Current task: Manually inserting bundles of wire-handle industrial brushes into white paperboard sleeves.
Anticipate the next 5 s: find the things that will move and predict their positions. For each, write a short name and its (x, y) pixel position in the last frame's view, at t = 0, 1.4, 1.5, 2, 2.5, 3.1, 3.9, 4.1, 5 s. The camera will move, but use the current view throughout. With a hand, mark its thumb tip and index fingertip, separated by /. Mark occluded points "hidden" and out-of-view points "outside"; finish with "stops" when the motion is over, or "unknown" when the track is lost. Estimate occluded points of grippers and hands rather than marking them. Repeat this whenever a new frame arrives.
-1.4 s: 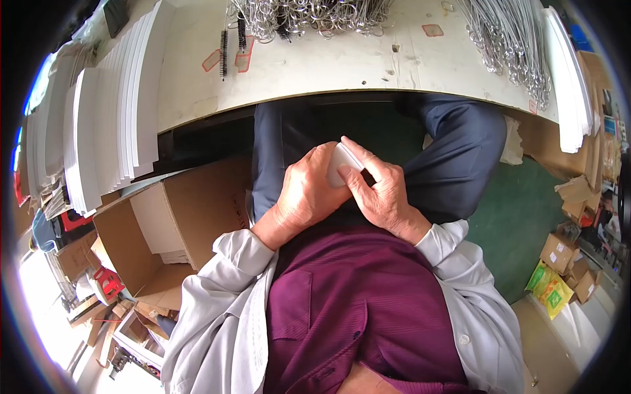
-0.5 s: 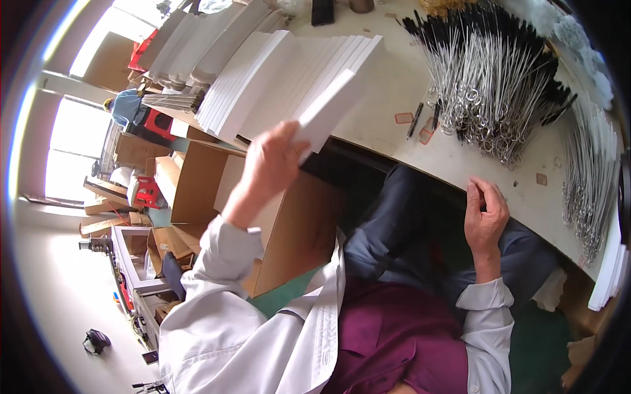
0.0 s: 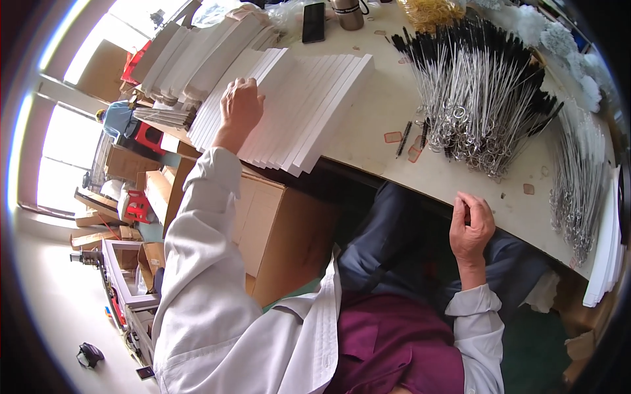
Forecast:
long white paperboard box: (258, 87) (272, 100) stops
long white paperboard box: hidden (608, 236) (608, 237) (611, 242) (499, 184) (448, 200) (435, 198) (438, 204) (447, 205)
left hand: (263, 93)/(252, 87) (366, 126)/(363, 119) (366, 126)/(363, 120) (367, 127)/(364, 121) (462, 220)/(485, 193) (460, 223)/(486, 189) (457, 223)/(484, 198) (458, 228)/(485, 207) (453, 226)/(475, 197)
right hand: (461, 199)/(462, 195) (586, 286)/(602, 279) (586, 285)/(602, 278) (592, 289)/(608, 284) (532, 261)/(555, 230) (488, 243)/(507, 213) (492, 239)/(491, 229) (498, 239)/(487, 234) (485, 242)/(503, 213)

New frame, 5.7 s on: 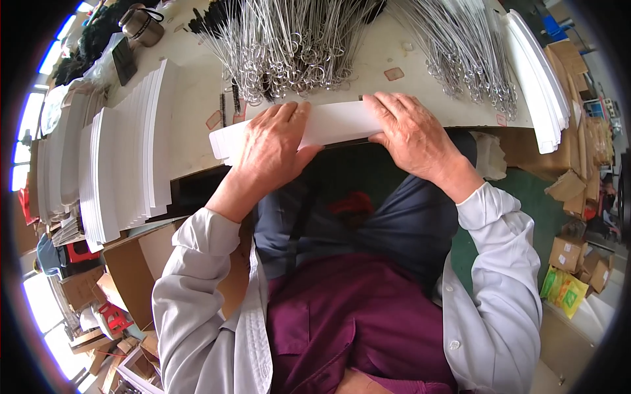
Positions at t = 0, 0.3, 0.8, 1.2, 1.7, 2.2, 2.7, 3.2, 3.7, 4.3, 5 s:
long white paperboard box: (311, 126) (313, 117) (316, 122) (321, 126) (325, 123) (309, 199) (310, 194) (324, 193) (326, 201) (322, 208) (328, 212)
left hand: (314, 147)/(305, 103) (326, 134)/(314, 97) (335, 140)/(315, 103) (303, 153)/(301, 117) (252, 160)/(255, 125) (313, 211)/(309, 167) (317, 207)/(308, 171) (328, 208)/(321, 169) (336, 212)/(329, 184) (341, 211)/(321, 183) (341, 223)/(326, 198)
right hand: (375, 135)/(372, 98) (382, 121)/(371, 92) (362, 141)/(362, 95) (348, 146)/(340, 107) (394, 130)/(400, 89) (370, 164)/(354, 148) (358, 186)/(365, 163) (347, 187)/(345, 184) (334, 207)/(336, 201) (334, 204)/(333, 189) (337, 194)/(339, 198)

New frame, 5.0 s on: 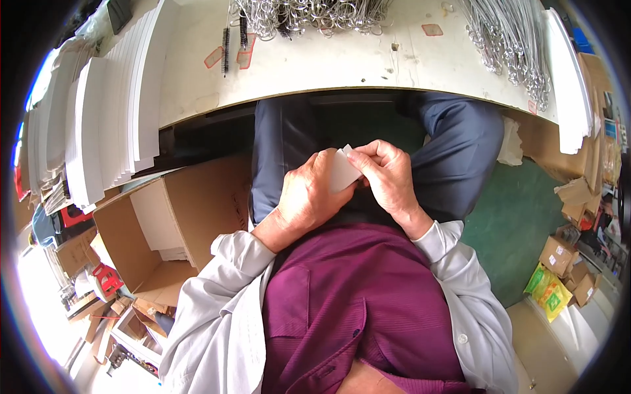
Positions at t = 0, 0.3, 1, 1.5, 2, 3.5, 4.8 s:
long white paperboard box: (341, 170) (341, 172) (334, 165) (234, 135) (163, 78) outside outside
left hand: (352, 184)/(338, 155) (350, 184)/(337, 154) (345, 175)/(332, 145) (261, 141)/(228, 113) (226, 26)/(207, 31) outside unknown
right hand: (352, 152)/(352, 156) (350, 157)/(354, 159) (339, 170)/(341, 140) (372, 93)/(375, 77) (397, 61)/(397, 53) (393, 63)/(394, 54) outside

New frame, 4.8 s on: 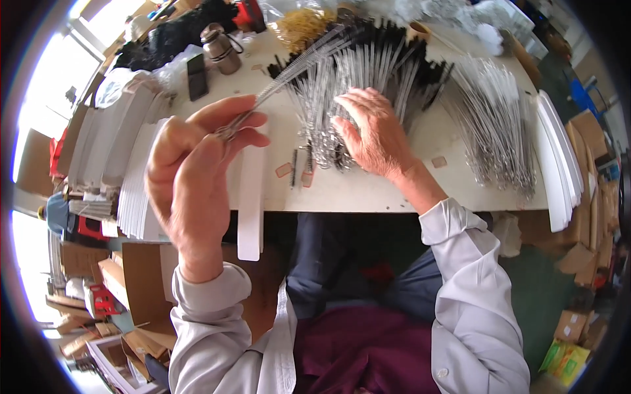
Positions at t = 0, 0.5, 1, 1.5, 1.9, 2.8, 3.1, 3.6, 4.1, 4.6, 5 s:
bundle of black-bristle wire brushes: (281, 81) (448, 155) (498, 178) (499, 175) (505, 182) (503, 178) (507, 173) (512, 143) (513, 140) (521, 139) (497, 137)
bundle of white-bristle wire brushes: hidden hidden hidden (479, 113) (486, 116) (488, 111) (485, 101) (496, 96) (470, 24) outside outside
left hand: (207, 138)/(220, 152) (399, 247)/(390, 245) (440, 204)/(441, 201) (478, 145)/(476, 138) (493, 153)/(492, 142) (483, 145)/(482, 140) (478, 135)/(474, 132) (482, 77)/(481, 79) outside unknown
right hand: (338, 117)/(342, 97) (459, 140)/(426, 130) (500, 174)/(488, 166) (492, 179)/(479, 172) (498, 183)/(485, 177) (495, 180)/(482, 176) (501, 175)/(488, 174) (512, 131)/(500, 131) (511, 134)/(498, 132) (520, 134)/(506, 131) (494, 143)/(474, 150)

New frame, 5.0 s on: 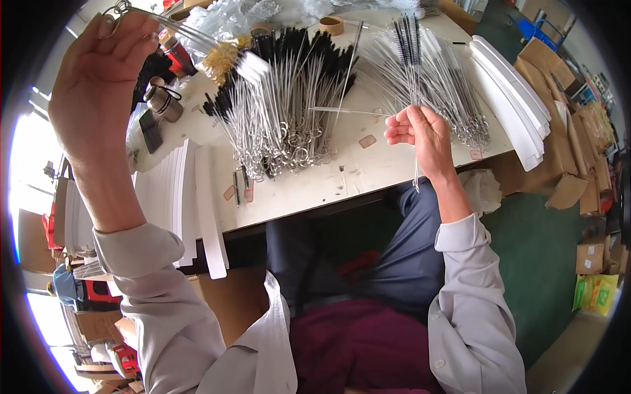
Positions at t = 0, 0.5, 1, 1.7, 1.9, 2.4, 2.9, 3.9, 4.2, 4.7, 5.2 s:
long white paperboard box: (208, 212) (208, 212) (208, 212) (208, 212) (208, 212) (216, 208) (180, 199) (183, 205) (212, 206) (218, 208) (254, 218)
bundle of black-bristle wire brushes: (415, 97) (326, 140) (318, 184) (324, 194) (323, 198) (323, 205) (305, 234) (304, 245) (294, 229) (300, 221) hidden
bundle of white-bristle wire brushes: (187, 33) (302, 163) (307, 191) (321, 194) (320, 199) (321, 206) (303, 236) (301, 246) (295, 230) (314, 225) (323, 225)
left hand: (81, 48)/(113, 12) (248, 75)/(256, 102) (262, 122)/(261, 136) (271, 183)/(266, 172) (240, 194)/(221, 185) (224, 235)/(207, 229) (200, 202)/(205, 187) (205, 196)/(219, 183) (239, 198)/(256, 195) (238, 197)/(258, 191) (307, 259)/(302, 244)
right hand: (413, 103)/(397, 118) (329, 146)/(316, 172) (324, 190)/(312, 209) (329, 204)/(325, 219) (329, 208)/(327, 222) (329, 211)/(327, 227) (316, 240)/(321, 255) (310, 248)/(323, 267) (295, 233)/(308, 248) (314, 233)/(322, 231) (319, 213)/(327, 221)

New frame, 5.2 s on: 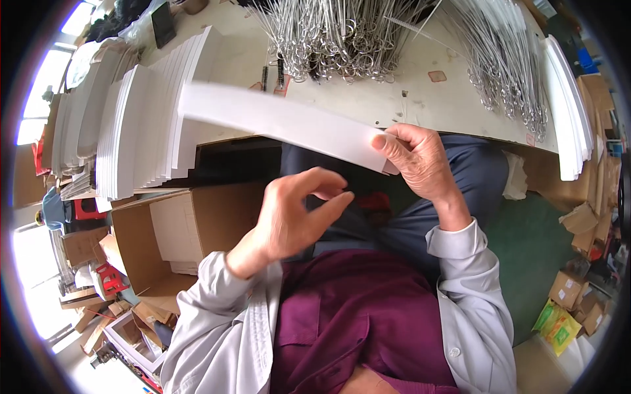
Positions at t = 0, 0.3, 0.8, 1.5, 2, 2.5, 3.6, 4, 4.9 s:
long white paperboard box: (291, 123) (287, 179) (319, 189) (321, 194) (349, 184) (349, 181) (350, 189) stops
bundle of white-bristle wire brushes: (365, 154) (371, 155) (379, 158) (376, 167) (367, 166) hidden hidden hidden hidden
left hand: (343, 192)/(340, 172) (335, 197)/(350, 147) (343, 190)/(340, 158) (339, 195)/(334, 167) (344, 197)/(337, 173) (356, 205)/(348, 154) (360, 203)/(349, 164) (358, 199)/(347, 166) (360, 202)/(350, 171)
right hand: (375, 137)/(374, 150) (355, 169)/(363, 171) (392, 150)/(388, 155) (390, 150)/(387, 152) (367, 166)/(373, 162) (379, 175)/(363, 171) (362, 183)/(360, 176) (356, 178)/(357, 178) (356, 179)/(359, 177)

